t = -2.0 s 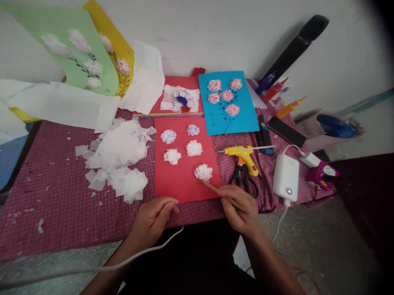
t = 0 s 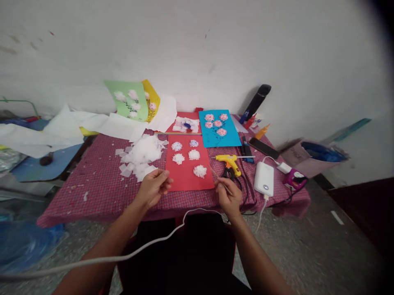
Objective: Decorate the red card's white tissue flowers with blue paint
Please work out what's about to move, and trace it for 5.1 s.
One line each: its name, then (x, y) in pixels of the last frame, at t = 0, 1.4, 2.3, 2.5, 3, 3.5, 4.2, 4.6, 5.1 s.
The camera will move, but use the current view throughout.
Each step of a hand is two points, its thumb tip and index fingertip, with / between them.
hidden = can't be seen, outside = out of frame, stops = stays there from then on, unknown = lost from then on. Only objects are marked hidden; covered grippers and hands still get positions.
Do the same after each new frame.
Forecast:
left hand: (171, 171)/(167, 175) (162, 170)/(161, 165) (140, 150)/(141, 149) (125, 147)/(128, 144) (116, 148)/(115, 148) (170, 167)/(176, 164) (168, 160)/(169, 162) (167, 158)/(170, 160) (165, 156)/(167, 157)
right hand: (220, 186)/(217, 180) (220, 182)/(219, 176) (220, 182)/(218, 177) (220, 182)/(218, 177) (219, 182)/(218, 177) (220, 181)/(218, 175) (214, 182)/(210, 176) (212, 184)/(207, 178) (211, 185)/(207, 178)

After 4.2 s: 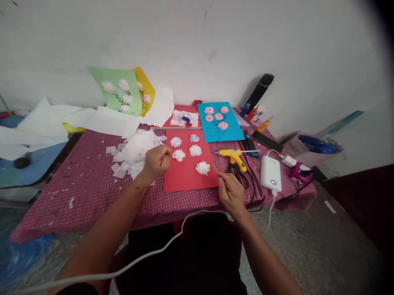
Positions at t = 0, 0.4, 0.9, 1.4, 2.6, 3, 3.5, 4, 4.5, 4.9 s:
thin wooden stick: (222, 178) (219, 179) (218, 178) (225, 163) (219, 160) (219, 159) (222, 158) (221, 171) (219, 170) (217, 169)
left hand: (168, 157)/(170, 159) (167, 155)/(170, 157) (164, 152)/(167, 153) (164, 153)/(170, 154) (165, 141)/(174, 134) (160, 138)/(169, 129) (154, 136)/(156, 125) (156, 136)/(159, 127) (152, 133)/(154, 150) (153, 133)/(153, 151)
right hand: (221, 180)/(215, 174) (218, 182)/(213, 175) (217, 183)/(212, 175) (222, 165)/(218, 159) (221, 164)/(217, 162) (219, 160)/(215, 158) (224, 161)/(220, 157) (221, 173)/(217, 167) (218, 173)/(216, 169) (216, 173)/(212, 170)

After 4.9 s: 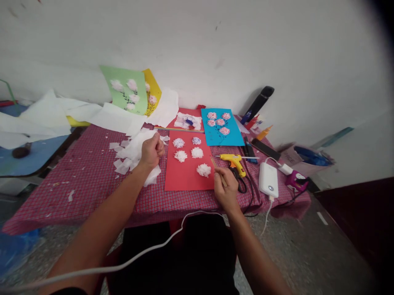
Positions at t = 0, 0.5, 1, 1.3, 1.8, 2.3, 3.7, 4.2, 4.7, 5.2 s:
thin wooden stick: (219, 171) (218, 171) (218, 177) (217, 182) (218, 181) (218, 181) (217, 181) (217, 176) (218, 181) (218, 177)
left hand: (159, 132)/(157, 150) (161, 132)/(159, 149) (162, 132)/(161, 148) (162, 132)/(162, 147) (164, 133)/(165, 144) stops
right hand: (218, 175)/(214, 172) (217, 173)/(212, 169) (217, 182)/(213, 176) (215, 187)/(211, 180) (215, 187)/(213, 180) (216, 187)/(212, 181) (212, 187)/(212, 178) (216, 182)/(212, 173) (218, 185)/(213, 179) (218, 182)/(213, 176)

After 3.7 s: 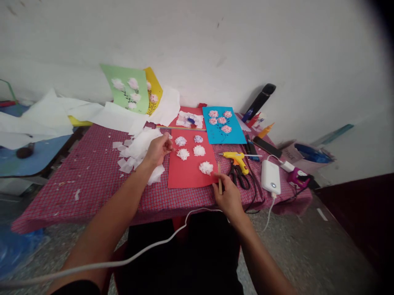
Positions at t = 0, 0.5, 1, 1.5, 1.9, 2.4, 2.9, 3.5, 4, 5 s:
thin wooden stick: (220, 178) (220, 173) (222, 178) (221, 175) (219, 177) (219, 178) (221, 178) (222, 175) (223, 172) (227, 181)
right hand: (215, 184)/(215, 175) (219, 179)/(215, 170) (221, 182)/(217, 176) (221, 179)/(216, 174) (217, 182)/(215, 175) (216, 183)/(214, 176) (216, 183)/(216, 176) (216, 183)/(218, 173) (217, 183)/(219, 170) (223, 180)/(220, 172)

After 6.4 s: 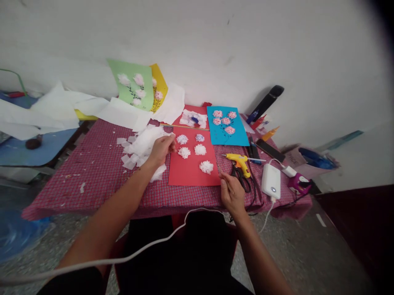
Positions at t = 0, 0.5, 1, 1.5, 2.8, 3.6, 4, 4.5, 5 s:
thin wooden stick: (225, 180) (224, 179) (225, 180) (225, 181) (203, 178) stops
left hand: (175, 134)/(173, 144) (173, 133)/(170, 143) (177, 136)/(176, 142) (172, 131)/(166, 143) (162, 126)/(173, 135) (163, 126)/(174, 137) (174, 144)/(176, 143) (175, 149)/(176, 151) (174, 149)/(175, 151)
right hand: (223, 182)/(220, 174) (223, 183)/(219, 176) (223, 184)/(220, 176) (224, 183)/(221, 176) (201, 180)/(197, 175) stops

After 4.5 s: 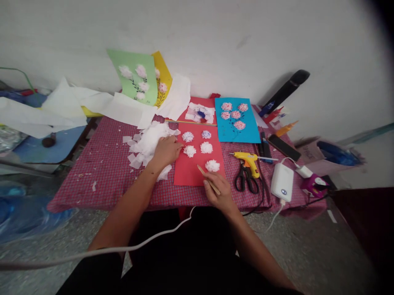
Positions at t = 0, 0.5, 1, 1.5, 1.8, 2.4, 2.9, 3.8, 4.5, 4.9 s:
left hand: (180, 148)/(182, 149) (179, 148)/(180, 149) (179, 147)/(179, 148) (167, 136)/(167, 142) (166, 141)/(167, 143) (174, 147)/(173, 151) (174, 142)/(173, 145) (177, 146)/(184, 141) (175, 147)/(182, 142) (176, 146)/(180, 145)

